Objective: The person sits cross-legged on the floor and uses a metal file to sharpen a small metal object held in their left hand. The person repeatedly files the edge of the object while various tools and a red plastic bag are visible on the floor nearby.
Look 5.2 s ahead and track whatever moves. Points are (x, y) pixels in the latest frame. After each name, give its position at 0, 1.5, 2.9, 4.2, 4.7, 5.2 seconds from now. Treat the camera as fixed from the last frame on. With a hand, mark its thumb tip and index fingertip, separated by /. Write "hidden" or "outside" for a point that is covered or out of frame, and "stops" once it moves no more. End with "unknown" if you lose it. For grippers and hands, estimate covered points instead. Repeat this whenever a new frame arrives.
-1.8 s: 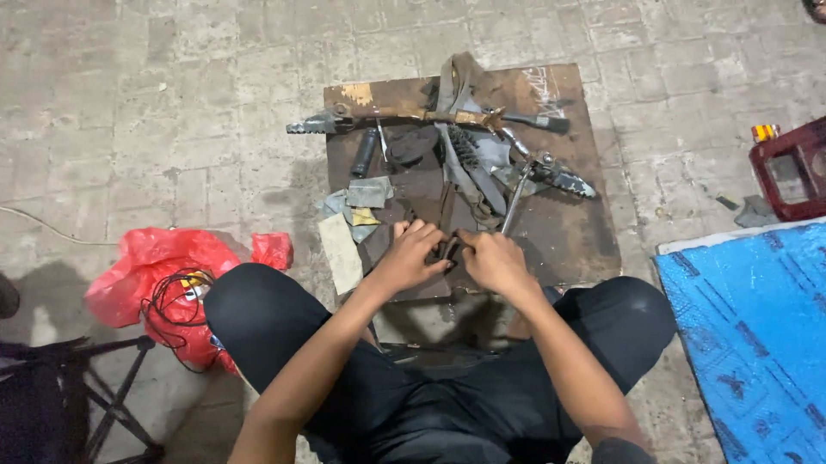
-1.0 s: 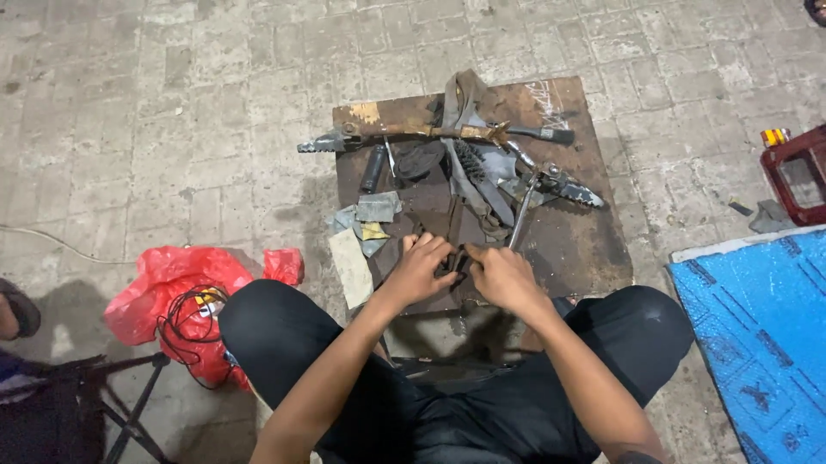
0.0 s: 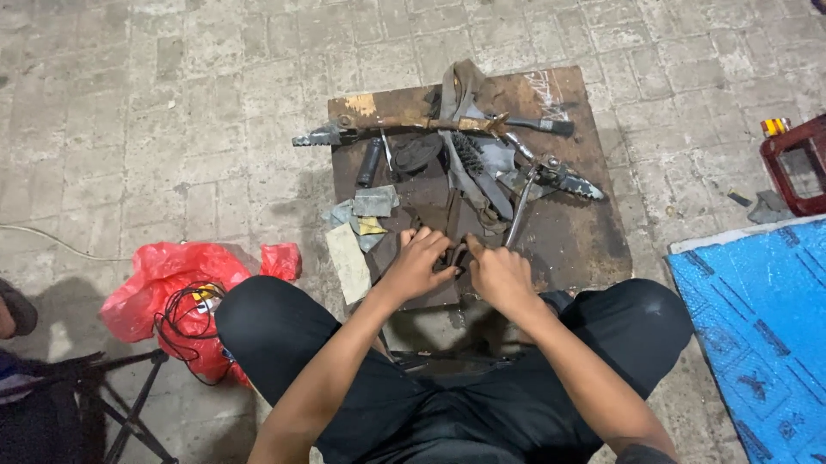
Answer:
small piece of sandpaper: (469, 240) (467, 245) (469, 245) (478, 248) (483, 250) (489, 247)
right hand: (477, 263)/(473, 242) (477, 268)/(473, 249) (481, 258)/(472, 250) (489, 268)/(480, 255) (494, 270)/(485, 262) (498, 263)/(490, 256)

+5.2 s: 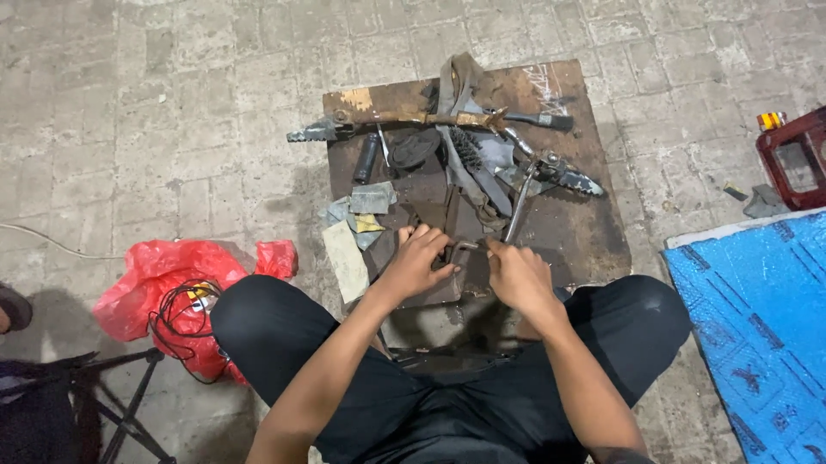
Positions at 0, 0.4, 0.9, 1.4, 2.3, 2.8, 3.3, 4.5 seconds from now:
small piece of sandpaper: (489, 242) (478, 242) (478, 241) (472, 238) (463, 237) (479, 237) (464, 232) (493, 241)
right hand: (498, 259)/(490, 251) (486, 262)/(479, 248) (488, 259)/(480, 255) (483, 256)/(476, 242) (475, 253)/(466, 243) (490, 255)/(479, 243) (473, 257)/(466, 237) (502, 263)/(496, 250)

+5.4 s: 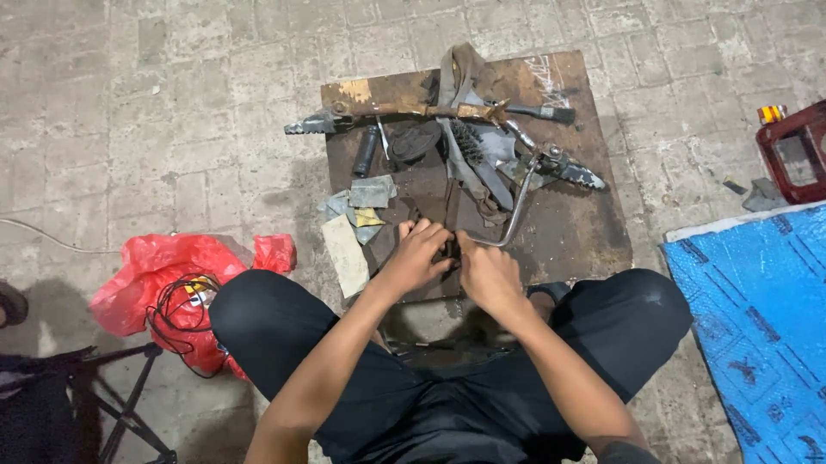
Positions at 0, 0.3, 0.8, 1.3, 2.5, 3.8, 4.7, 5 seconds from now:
small piece of sandpaper: (461, 235) (486, 241) (477, 237) (468, 237) (474, 236) (493, 245) (479, 243) (473, 241)
right hand: (471, 259)/(464, 237) (496, 266)/(489, 243) (492, 261)/(480, 239) (481, 260)/(471, 239) (485, 258)/(477, 238) (497, 261)/(496, 247) (484, 255)/(478, 243) (480, 252)/(473, 242)

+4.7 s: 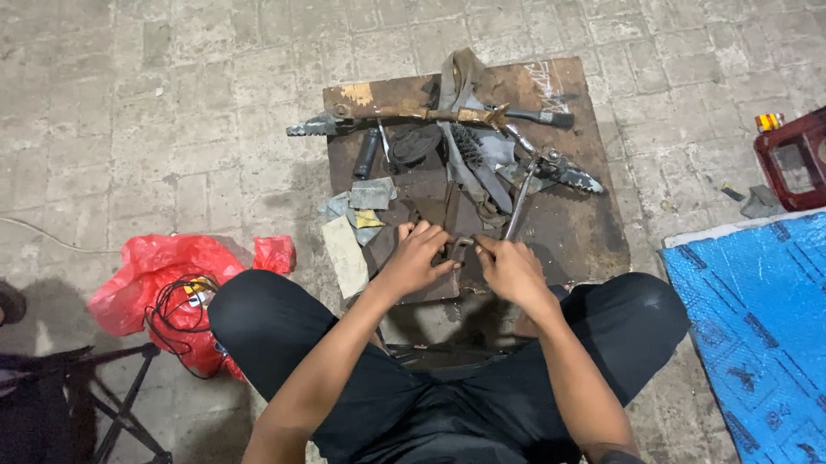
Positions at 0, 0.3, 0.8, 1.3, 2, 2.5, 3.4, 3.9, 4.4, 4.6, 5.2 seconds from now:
right hand: (484, 254)/(478, 243) (479, 252)/(473, 241) (474, 255)/(469, 244) (502, 256)/(496, 247) (478, 253)/(471, 240) (475, 251)/(470, 238) (480, 253)/(473, 240) (474, 253)/(468, 241) stops

